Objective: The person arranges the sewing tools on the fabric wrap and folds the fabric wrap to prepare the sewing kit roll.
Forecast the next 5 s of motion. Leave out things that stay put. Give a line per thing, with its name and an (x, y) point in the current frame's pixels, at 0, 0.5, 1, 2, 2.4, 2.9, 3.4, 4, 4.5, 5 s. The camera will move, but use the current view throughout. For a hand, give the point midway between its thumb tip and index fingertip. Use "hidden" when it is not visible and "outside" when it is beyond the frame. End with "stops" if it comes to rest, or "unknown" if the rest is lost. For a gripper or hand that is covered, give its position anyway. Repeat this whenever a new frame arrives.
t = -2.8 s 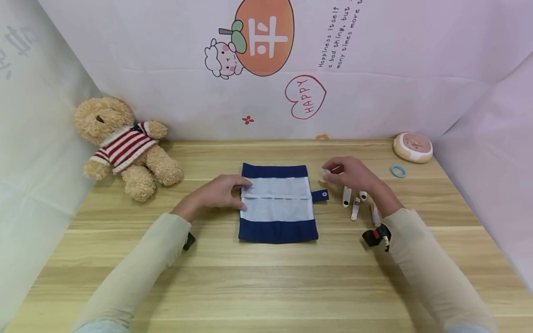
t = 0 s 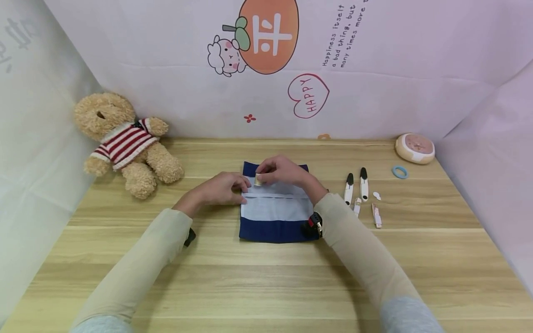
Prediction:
small beige thread spool: (258, 180) (255, 183) (253, 186) (253, 188) (252, 187) (252, 187) (250, 190) (251, 194) stops
left hand: (251, 199) (251, 195) (250, 193) (250, 191) (250, 192) (250, 193) (250, 192) (250, 191) (251, 191) (259, 186)
right hand: (262, 175) (259, 178) (257, 184) (256, 185) (256, 184) (258, 186) (256, 187) (256, 189) (256, 191) (270, 176)

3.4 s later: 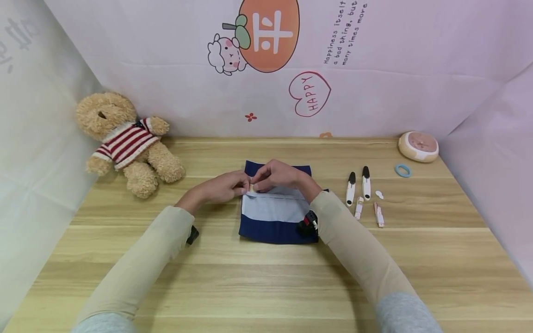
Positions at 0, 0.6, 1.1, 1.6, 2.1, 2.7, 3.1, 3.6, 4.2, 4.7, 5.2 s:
left hand: (251, 191) (251, 191) (252, 190) (260, 185) (266, 189) (266, 194) stops
right hand: (257, 186) (257, 188) (257, 190) (272, 176) (301, 166) (330, 163) (345, 162) (360, 161) (370, 169) stops

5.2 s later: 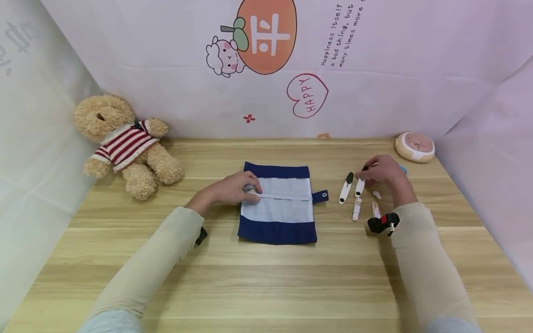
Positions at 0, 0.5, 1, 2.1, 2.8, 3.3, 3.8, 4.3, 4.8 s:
white thread snips with black cap: (361, 183) (367, 180) (356, 171) (324, 168) (303, 168) (292, 169) (281, 172) (271, 172) (267, 177)
right hand: (367, 171) (369, 166) (360, 156) (330, 151) (309, 150) (296, 152) (286, 153) (277, 154) (274, 160)

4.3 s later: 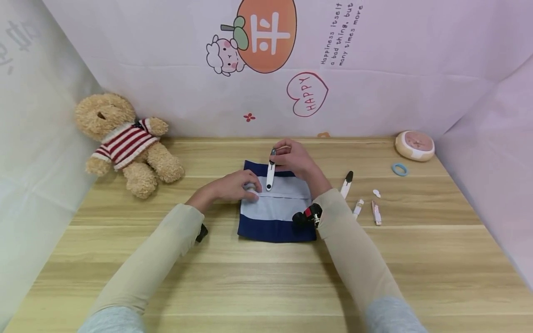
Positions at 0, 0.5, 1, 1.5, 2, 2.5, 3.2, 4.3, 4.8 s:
white thread snips with black cap: (271, 171) (267, 176) (266, 183) (265, 190) (265, 196) stops
left hand: (264, 196) (264, 196) (264, 197) (264, 196) (264, 197) (264, 197) (269, 191) (280, 188) (281, 192)
right hand: (277, 153) (274, 158) (272, 166) (272, 172) (272, 178) (271, 180) (280, 172) (341, 159) (353, 164)

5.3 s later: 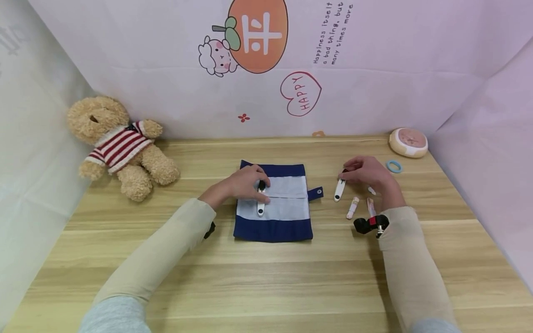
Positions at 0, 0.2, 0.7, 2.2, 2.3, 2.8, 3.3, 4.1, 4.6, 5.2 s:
white thread snips with black cap: (341, 186) (340, 186) (342, 185) (334, 174) (332, 173) (323, 171) (311, 166) (287, 170) (279, 175) (276, 179)
right hand: (346, 170) (346, 172) (346, 172) (340, 159) (338, 158) (330, 156) (319, 150) (295, 152) (287, 157) (284, 164)

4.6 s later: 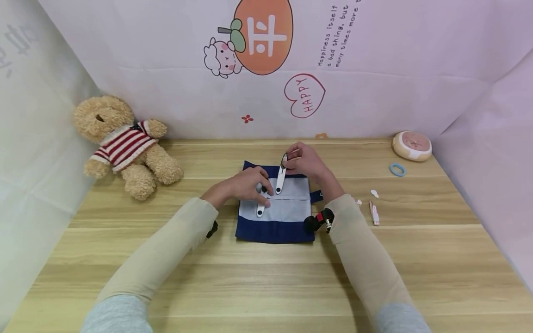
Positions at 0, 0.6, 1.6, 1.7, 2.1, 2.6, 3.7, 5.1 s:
white thread snips with black cap: (281, 176) (279, 180) (277, 188) (277, 188) (276, 195) (277, 198) stops
left hand: (277, 201) (277, 200) (277, 200) (277, 200) (277, 201) (277, 200) (288, 179) (293, 178)
right hand: (290, 158) (287, 165) (285, 172) (285, 172) (283, 178) (283, 181) (303, 170) (360, 189)

